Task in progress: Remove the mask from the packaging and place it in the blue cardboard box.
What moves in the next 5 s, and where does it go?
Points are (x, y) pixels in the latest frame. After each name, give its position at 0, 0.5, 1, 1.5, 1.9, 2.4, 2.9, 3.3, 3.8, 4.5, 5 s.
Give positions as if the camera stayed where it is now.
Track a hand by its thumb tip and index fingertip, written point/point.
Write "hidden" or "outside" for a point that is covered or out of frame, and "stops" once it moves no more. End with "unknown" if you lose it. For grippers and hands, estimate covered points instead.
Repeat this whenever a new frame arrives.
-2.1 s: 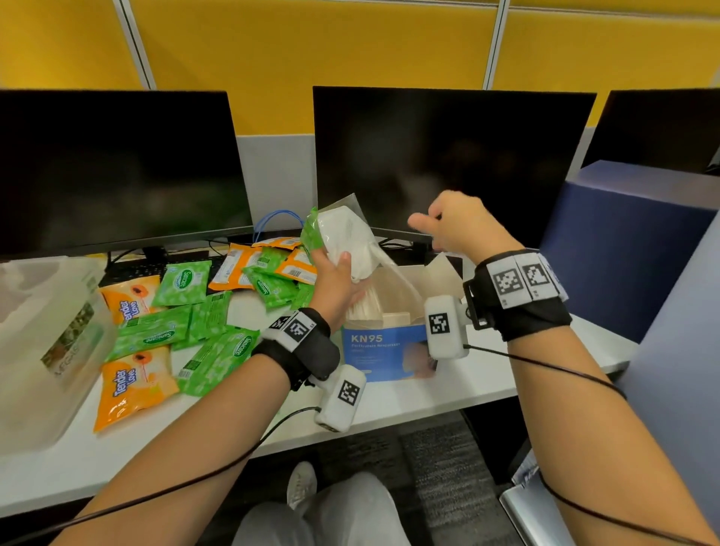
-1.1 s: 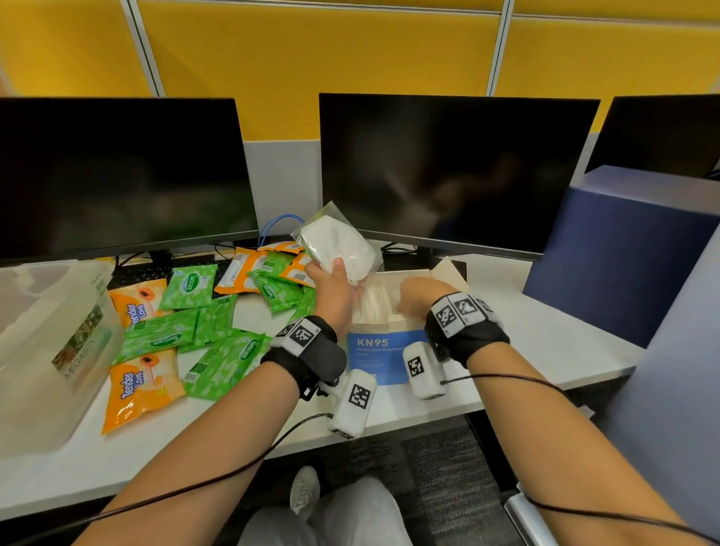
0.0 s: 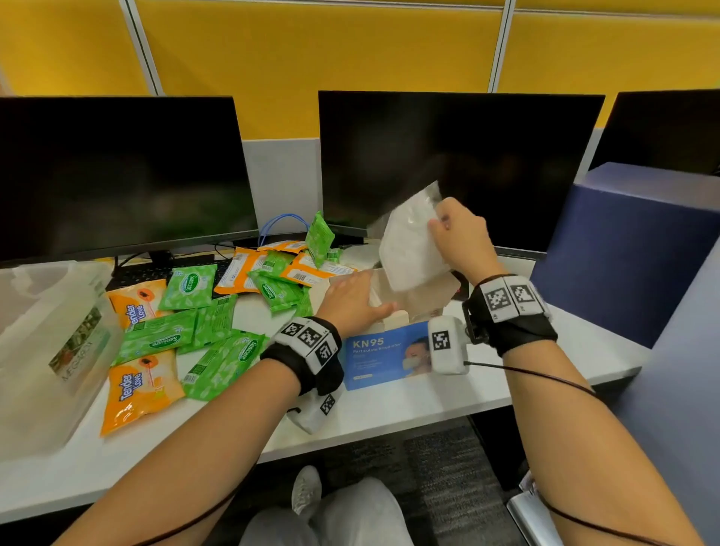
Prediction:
blue KN95 cardboard box: (389, 338) (384, 337) (388, 334) (418, 325) stops
white mask in clear wrapper: hidden hidden hidden hidden hidden (346, 274) (342, 272) (332, 258) (273, 245) (277, 263) (250, 231)
white mask in clear wrapper: hidden (360, 255) (360, 255) (360, 255) (360, 255) (360, 255) (360, 255) (360, 255) (360, 255) (353, 254) (294, 234)
small green wipes pack: (319, 239) (319, 239) (319, 239) (319, 239) (319, 239) (319, 239) (319, 239) (313, 239) (313, 248) (313, 262) (313, 262)
orange wipes pack with white label: (313, 271) (313, 271) (313, 271) (313, 271) (307, 268) (265, 263) stops
left hand: (396, 301)/(375, 268) (364, 291)/(363, 275) (360, 291)/(362, 264) (380, 260)/(384, 252) (285, 292)/(297, 286) (311, 331)/(300, 272) (311, 321)/(305, 290) (311, 319)/(303, 285) (270, 245)/(273, 244) (275, 265)/(282, 275) (237, 238)/(268, 247)
right hand: (437, 218)/(437, 223) (391, 298)/(393, 299) (366, 287)/(387, 282) (414, 260)/(424, 240) (299, 285)/(322, 262) (294, 284)/(293, 281) (343, 280)/(374, 271) (353, 264)/(348, 248) (327, 243)/(337, 237) (355, 264)/(355, 256) (310, 228)/(308, 236)

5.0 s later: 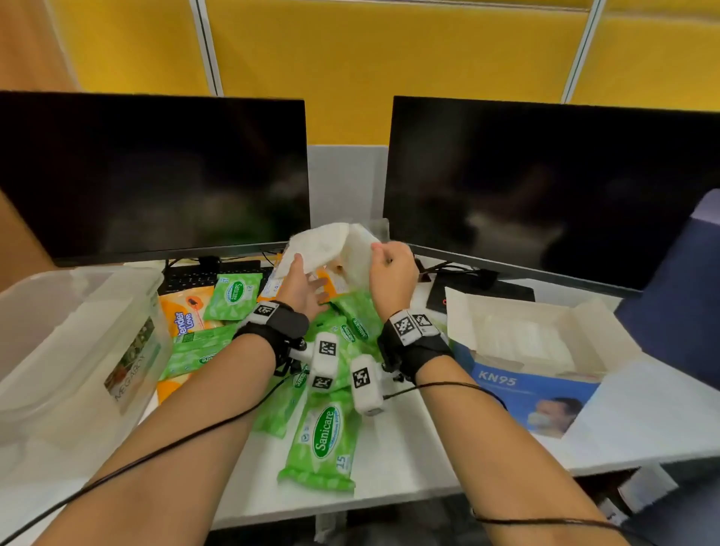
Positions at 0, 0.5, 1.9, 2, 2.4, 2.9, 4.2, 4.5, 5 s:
blue KN95 cardboard box: (524, 371) (524, 371) (524, 371) (524, 371) (524, 371) (499, 385) (493, 382) (492, 379) (494, 376)
white mask in clear wrapper: (316, 247) (383, 213) (410, 253) (440, 261) (475, 260) (528, 291) hidden hidden hidden
white mask in clear wrapper: (362, 252) (441, 237) (482, 309) hidden hidden hidden hidden hidden hidden
left hand: (299, 252)/(331, 263) (366, 225)/(390, 225) (395, 256)/(395, 254) (419, 259)/(418, 254) (454, 274)/(435, 256) (460, 337)/(454, 313) (495, 337)/(491, 311) (481, 328)/(478, 309) (438, 306)/(442, 296)
right hand: (380, 247)/(375, 255) (449, 236)/(460, 215) (489, 314)/(482, 298) (468, 331)/(466, 332) (499, 287)/(492, 277) (549, 288)/(548, 262) (496, 333)/(496, 310) (484, 342)/(485, 307) (442, 338)/(457, 293)

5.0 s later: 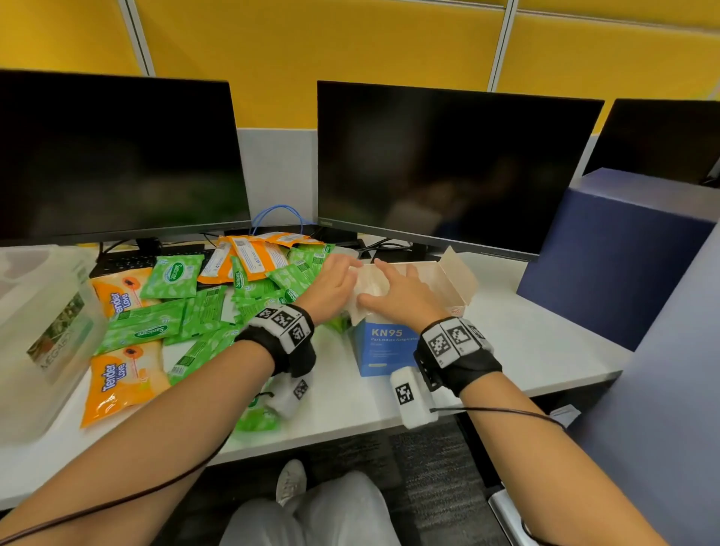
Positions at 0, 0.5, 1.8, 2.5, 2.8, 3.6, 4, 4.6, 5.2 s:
blue KN95 cardboard box: (403, 329) (438, 318) stops
white mask in clear wrapper: (340, 265) (340, 265) (339, 247) (299, 221) (285, 223) (249, 271) (231, 266) (138, 312) (284, 224)
white mask in clear wrapper: hidden hidden hidden hidden hidden (348, 254) (301, 218) (261, 265) (358, 195)
large green Sanicare wipes pack: (257, 417) (256, 390) hidden hidden hidden hidden hidden hidden hidden
left hand: (353, 271)/(359, 263) (272, 387)/(299, 318) (297, 329)/(302, 282) (308, 272)/(281, 252) (302, 249)/(291, 231) (235, 280)/(253, 282) (219, 273)/(232, 275) (126, 317)/(123, 347) (268, 233)/(267, 232)
right hand: (356, 298)/(373, 260) (358, 267)/(359, 240) (334, 267)/(336, 269) (330, 205)/(327, 216) (324, 215)/(322, 222) (337, 260)/(336, 268) (297, 234)/(292, 232) (279, 261)/(279, 259) (390, 199)/(399, 174)

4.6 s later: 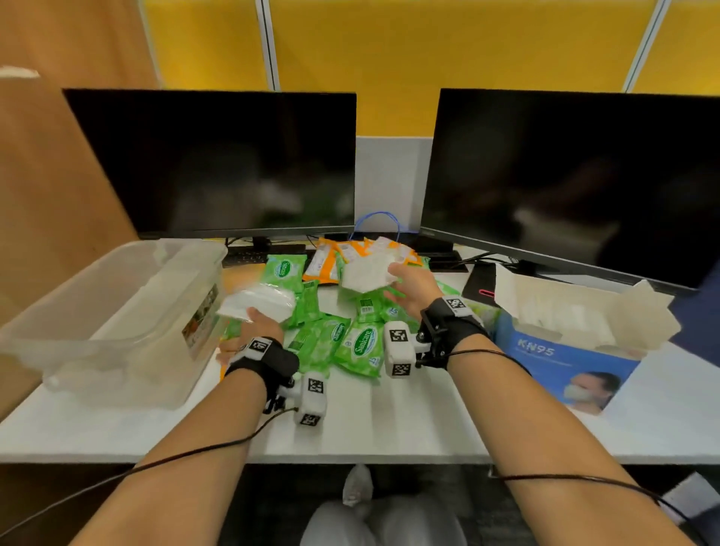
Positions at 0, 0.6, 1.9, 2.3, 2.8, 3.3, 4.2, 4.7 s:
blue KN95 cardboard box: (568, 349) (568, 349) (568, 349) (568, 349) (568, 360) (554, 362) (550, 360) (548, 359)
white mask in clear wrapper: (258, 304) (402, 233) (462, 277) (495, 232) (644, 258) (622, 280) hidden hidden
white mask in clear wrapper: (370, 271) (489, 208) (542, 303) hidden hidden hidden hidden hidden
left hand: (249, 308)/(241, 334) (388, 242)/(383, 240) (494, 294)/(477, 294) (488, 256)/(496, 244) (567, 290)/(566, 251) (572, 322)/(562, 323) (562, 313)/(574, 280) (567, 316)/(565, 312)
right hand: (388, 269)/(387, 266) (529, 214)/(541, 187) (555, 312)/(553, 285) (557, 308)/(545, 300) (686, 256)/(685, 238) (647, 263)/(653, 243) (587, 308)/(582, 321) (595, 306)/(581, 313)

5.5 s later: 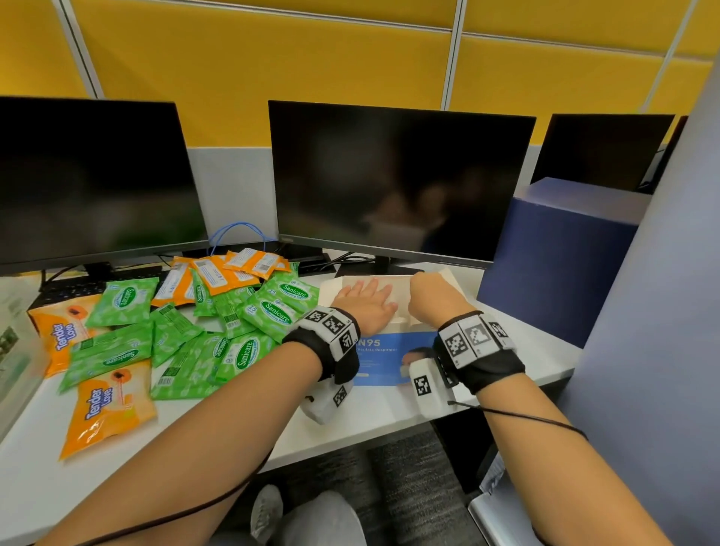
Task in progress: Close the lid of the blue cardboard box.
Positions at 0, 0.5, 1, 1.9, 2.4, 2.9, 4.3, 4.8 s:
orange Tender Love wipes pack: (108, 406) (108, 406) (111, 401) (175, 363) (178, 351) (179, 349) (184, 351) (178, 354)
long green Sanicare wipes pack: (108, 353) (108, 353) (108, 353) (102, 347) (102, 346) (102, 346) (102, 346) (121, 325)
left hand: (392, 300)/(388, 282) (349, 290)/(350, 269) (161, 407)/(114, 363) (207, 381)/(177, 333) (204, 370)/(178, 323) (211, 370)/(179, 321) (213, 361)/(177, 320) (158, 335)/(97, 321)
right hand: (417, 292)/(417, 287) (362, 258)/(350, 240) (219, 401)/(197, 365) (178, 336)/(204, 318) (209, 290)/(241, 260) (261, 284)/(273, 260) (186, 323)/(207, 302) (184, 322)/(207, 302)

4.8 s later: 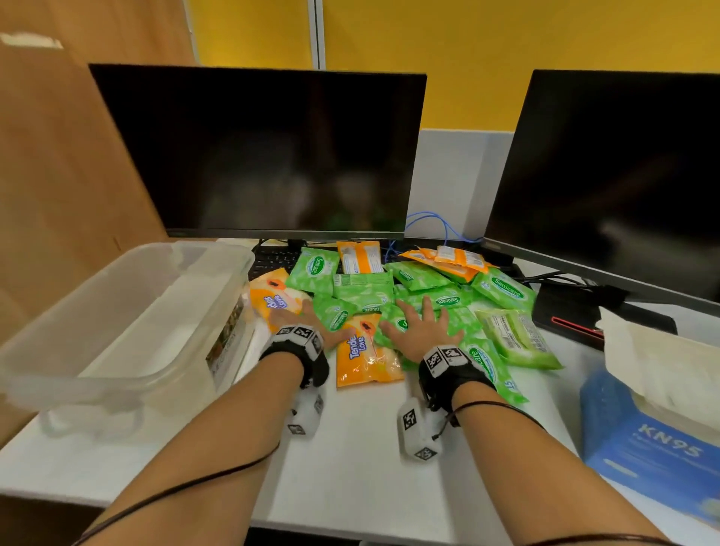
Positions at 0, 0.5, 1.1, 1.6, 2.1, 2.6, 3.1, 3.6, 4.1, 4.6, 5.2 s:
blue KN95 cardboard box: (664, 428) (664, 428) (664, 428) (719, 422) (590, 426) (502, 422) (489, 417) (498, 425) (517, 483) (522, 432) (520, 431)
orange Tender Love wipes pack: (367, 352) (381, 361) (384, 371) (400, 384) stops
orange Tender Love wipes pack: (277, 298) (296, 311) (292, 342) stops
long green Sanicare wipes pack: (328, 313) (369, 325) (384, 350) (396, 412) stops
left hand: (353, 328)/(300, 298) (399, 350)/(341, 309) (392, 369)/(346, 317) (484, 432)/(497, 390) (479, 389)/(474, 355) (478, 301)/(488, 324) (447, 326)/(432, 328) (451, 323)/(455, 298) (487, 314)/(493, 298) (444, 311)/(473, 286) (566, 460)/(556, 431)
right hand: (380, 322)/(399, 302) (396, 315)/(399, 301) (412, 330)/(418, 311) (573, 357)/(624, 333) (555, 381)/(541, 383) (496, 321)/(481, 315) (633, 336)/(600, 342) (590, 297)/(563, 289) (658, 325)/(633, 304) (610, 348)/(598, 312) (610, 374)/(590, 344)

